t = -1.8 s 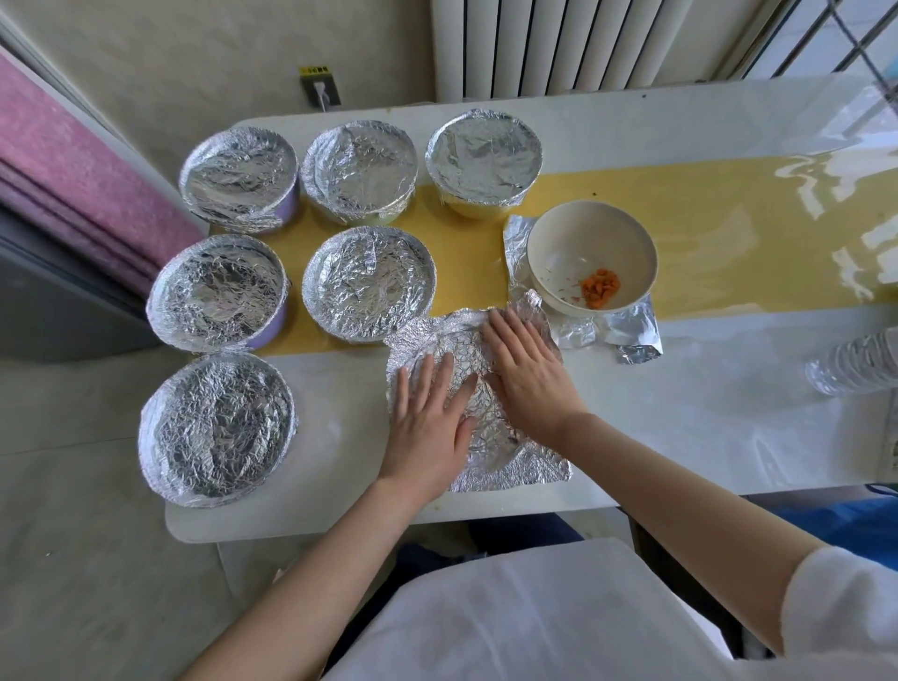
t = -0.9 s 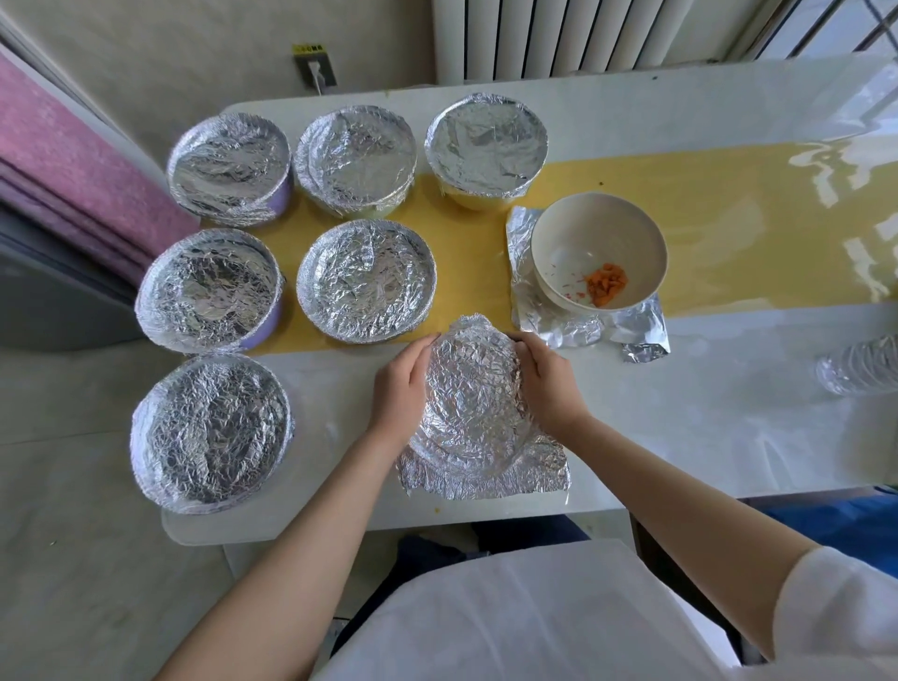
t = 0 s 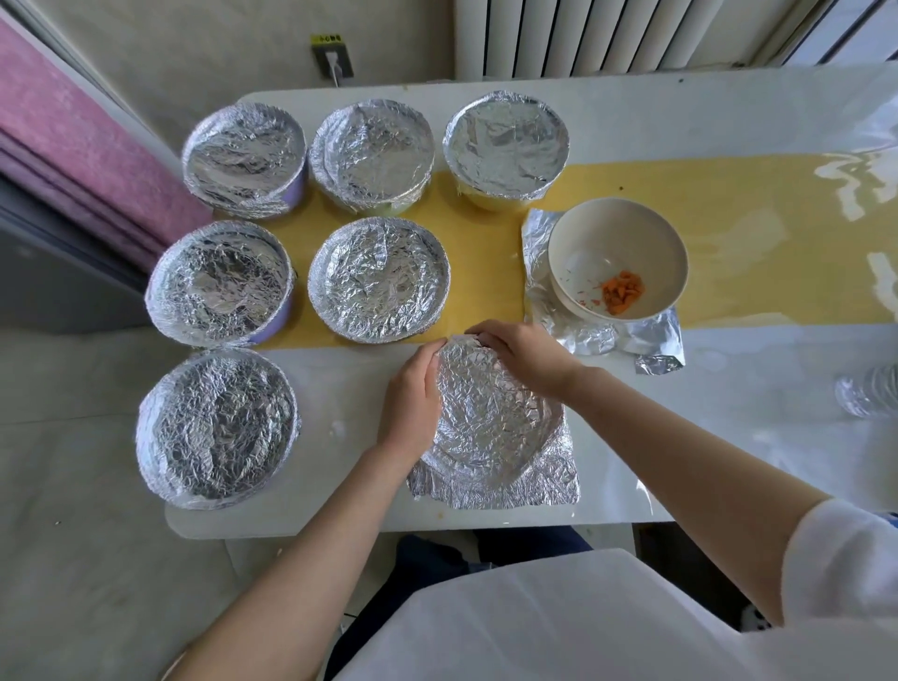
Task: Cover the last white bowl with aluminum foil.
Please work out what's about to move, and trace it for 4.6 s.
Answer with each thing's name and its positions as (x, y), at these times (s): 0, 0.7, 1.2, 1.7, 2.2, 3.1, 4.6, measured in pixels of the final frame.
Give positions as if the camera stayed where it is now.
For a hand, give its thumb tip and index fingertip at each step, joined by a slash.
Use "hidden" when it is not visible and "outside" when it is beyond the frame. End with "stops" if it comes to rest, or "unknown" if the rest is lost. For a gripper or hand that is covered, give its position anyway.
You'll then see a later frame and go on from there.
foil-covered bowl: (488, 416) (484, 418) (493, 424) (499, 422) (500, 421) (502, 425) (529, 442)
left hand: (432, 355)/(443, 337) (424, 365)/(433, 344) (430, 441)/(417, 415) (431, 374)/(444, 352) (431, 372)/(443, 355) (438, 380)/(433, 347) (475, 368)/(476, 370)
right hand: (481, 335)/(471, 331) (498, 345)/(494, 316) (544, 392)/(550, 348) (557, 369)/(546, 354) (556, 372)/(539, 373) (556, 394)/(557, 355) (522, 358)/(500, 349)

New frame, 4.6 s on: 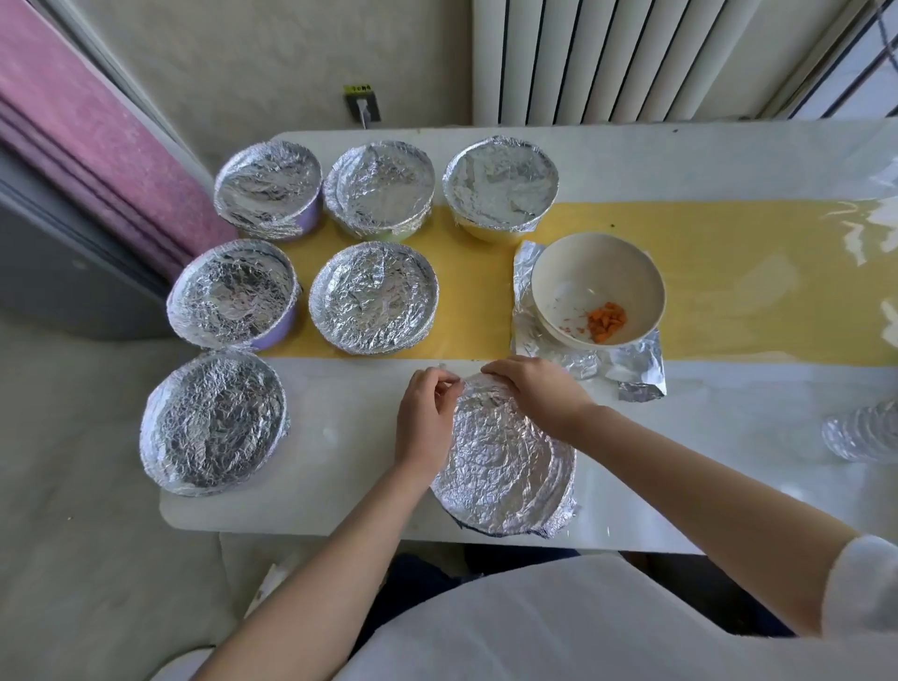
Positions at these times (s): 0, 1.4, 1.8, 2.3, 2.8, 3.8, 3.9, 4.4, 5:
foil-covered bowl: (502, 456) (513, 463) (523, 465) (525, 473) (532, 467) (539, 463) (538, 462) (542, 465) (544, 467)
left hand: (455, 382)/(457, 384) (449, 402)/(451, 391) (455, 410)/(460, 389) (469, 406)/(475, 401) (466, 403)/(473, 393) (472, 401)/(478, 400) (469, 402)/(477, 399) (476, 405)/(483, 401) (469, 412)/(481, 402)
right hand: (500, 375)/(481, 366) (490, 384)/(464, 380) (506, 391)/(478, 389) (497, 397)/(477, 392) (509, 385)/(494, 391) (519, 381)/(494, 380) (522, 380)/(498, 381) (518, 385)/(496, 384) (521, 387)/(506, 394)

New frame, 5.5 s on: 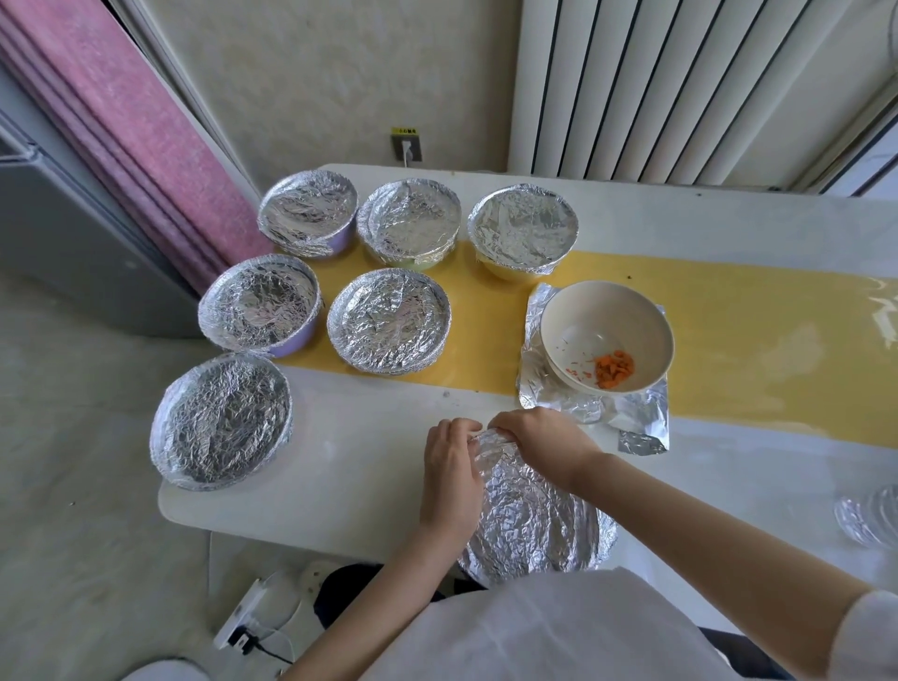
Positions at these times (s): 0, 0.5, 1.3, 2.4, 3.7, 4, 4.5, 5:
left hand: (465, 449)/(475, 428) (462, 458)/(471, 436) (468, 441)/(477, 435) (474, 437)/(484, 427) (467, 450)/(470, 453) (468, 450)/(472, 454) (465, 450)/(468, 459) (478, 445)/(491, 432)
right hand: (518, 426)/(491, 425) (505, 432)/(483, 432) (503, 426)/(503, 434) (514, 422)/(499, 422) (509, 429)/(505, 445) (513, 430)/(488, 435) (499, 431)/(489, 431) (515, 437)/(494, 421)

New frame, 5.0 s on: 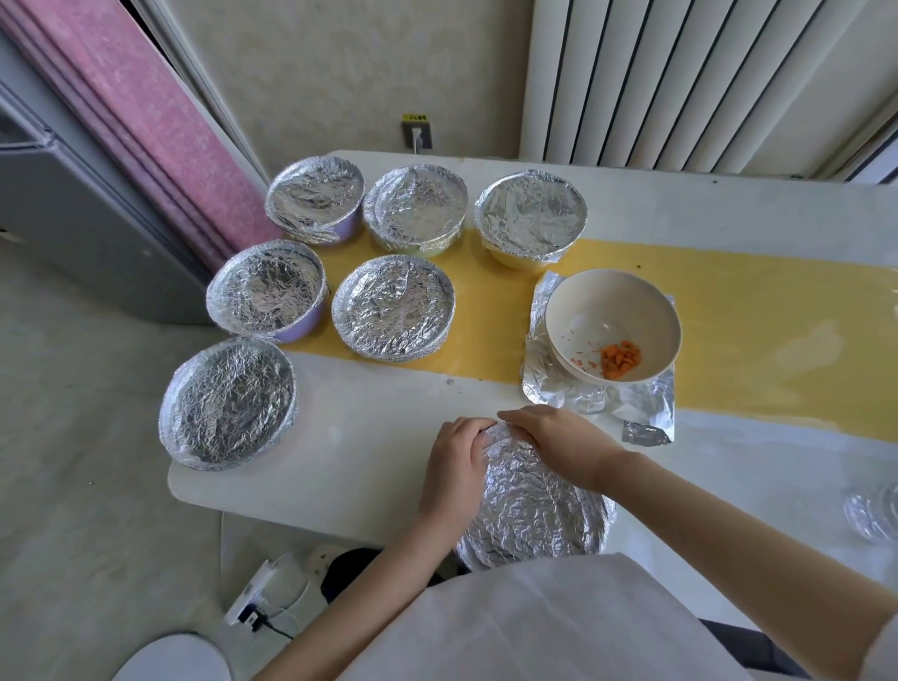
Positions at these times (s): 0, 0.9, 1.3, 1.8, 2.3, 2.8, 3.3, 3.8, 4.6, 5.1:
foil-covered bowl: (533, 498) (535, 501) (535, 502) (534, 498) (536, 501) (538, 503) (542, 501) (543, 511) (475, 516) (469, 524)
left hand: (479, 432)/(494, 419) (480, 435)/(477, 427) (478, 436)/(477, 426) (485, 430)/(492, 411) (489, 431)/(486, 433) (483, 436)/(481, 442) (496, 428)/(500, 420) (518, 426)/(535, 418) (430, 440)/(463, 414) (456, 429)/(469, 423)
right hand: (517, 425)/(497, 409) (529, 420)/(503, 422) (509, 418)/(490, 416) (528, 422)/(510, 422) (535, 418)/(506, 417) (537, 424)/(494, 415) (533, 419)/(517, 404) (567, 429)/(555, 423) (509, 441)/(507, 424) (506, 448)/(492, 439)

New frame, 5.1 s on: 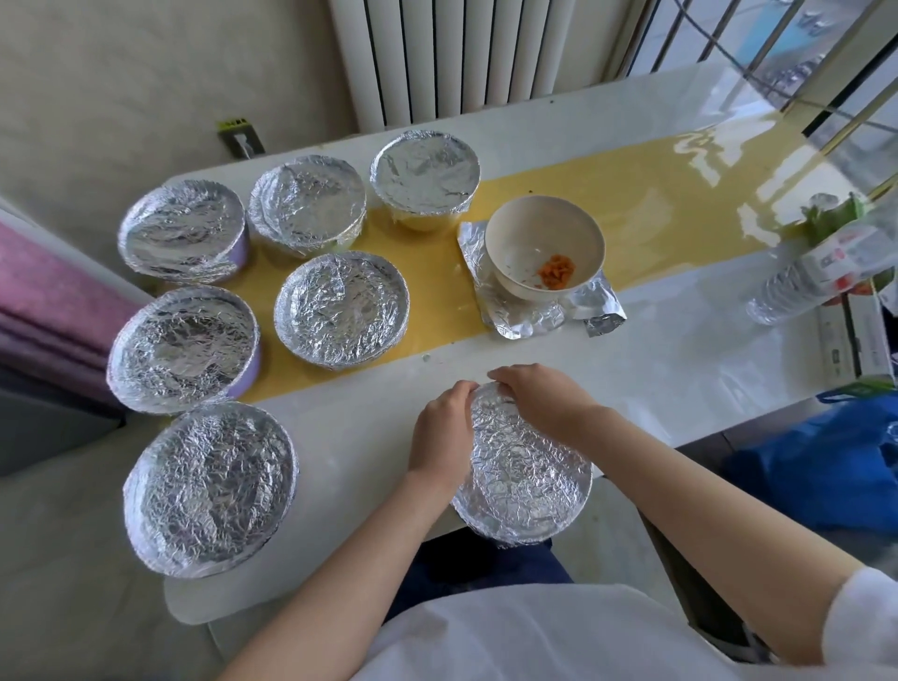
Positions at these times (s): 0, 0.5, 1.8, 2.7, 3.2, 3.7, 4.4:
foil-covered bowl: (518, 465) (518, 467) (516, 438) (526, 440) (528, 432) stops
left hand: (467, 391)/(473, 381) (473, 389)/(474, 389) (447, 393)/(454, 369) (464, 382)/(468, 378) stops
right hand: (515, 385)/(497, 386) (507, 390)/(484, 381) (506, 359)/(492, 352) (517, 363)/(492, 365) (502, 360)/(475, 366) (492, 354)/(473, 360) (509, 356)/(476, 363)

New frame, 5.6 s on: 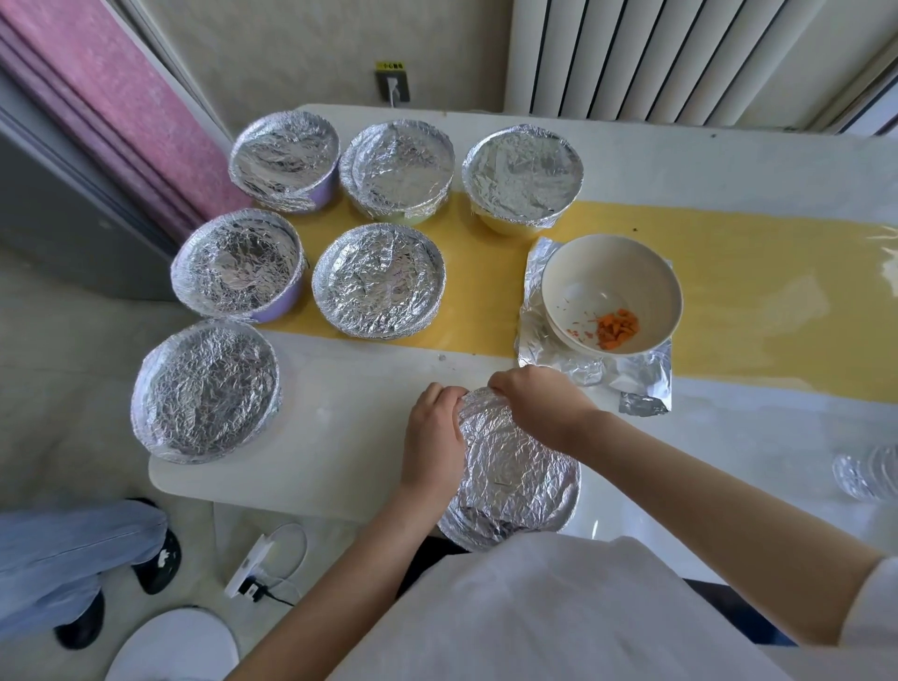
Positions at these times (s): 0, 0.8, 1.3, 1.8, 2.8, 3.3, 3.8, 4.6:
foil-covered bowl: (507, 470) (507, 473) (512, 464) (521, 474) (523, 475) (531, 471) (536, 476) (542, 478)
left hand: (450, 400)/(462, 392) (442, 422)/(455, 400) (447, 402)/(458, 382) (456, 409)/(471, 390) (454, 416)/(456, 411) (472, 401)/(480, 387) (480, 403)/(486, 395) (478, 418)/(481, 416)
right hand: (527, 388)/(503, 392) (515, 394)/(471, 384) (525, 385)/(494, 379) (530, 392)/(490, 383) (506, 392)/(481, 394) (513, 386)/(499, 381) (523, 390)/(498, 388) (532, 398)/(486, 393)

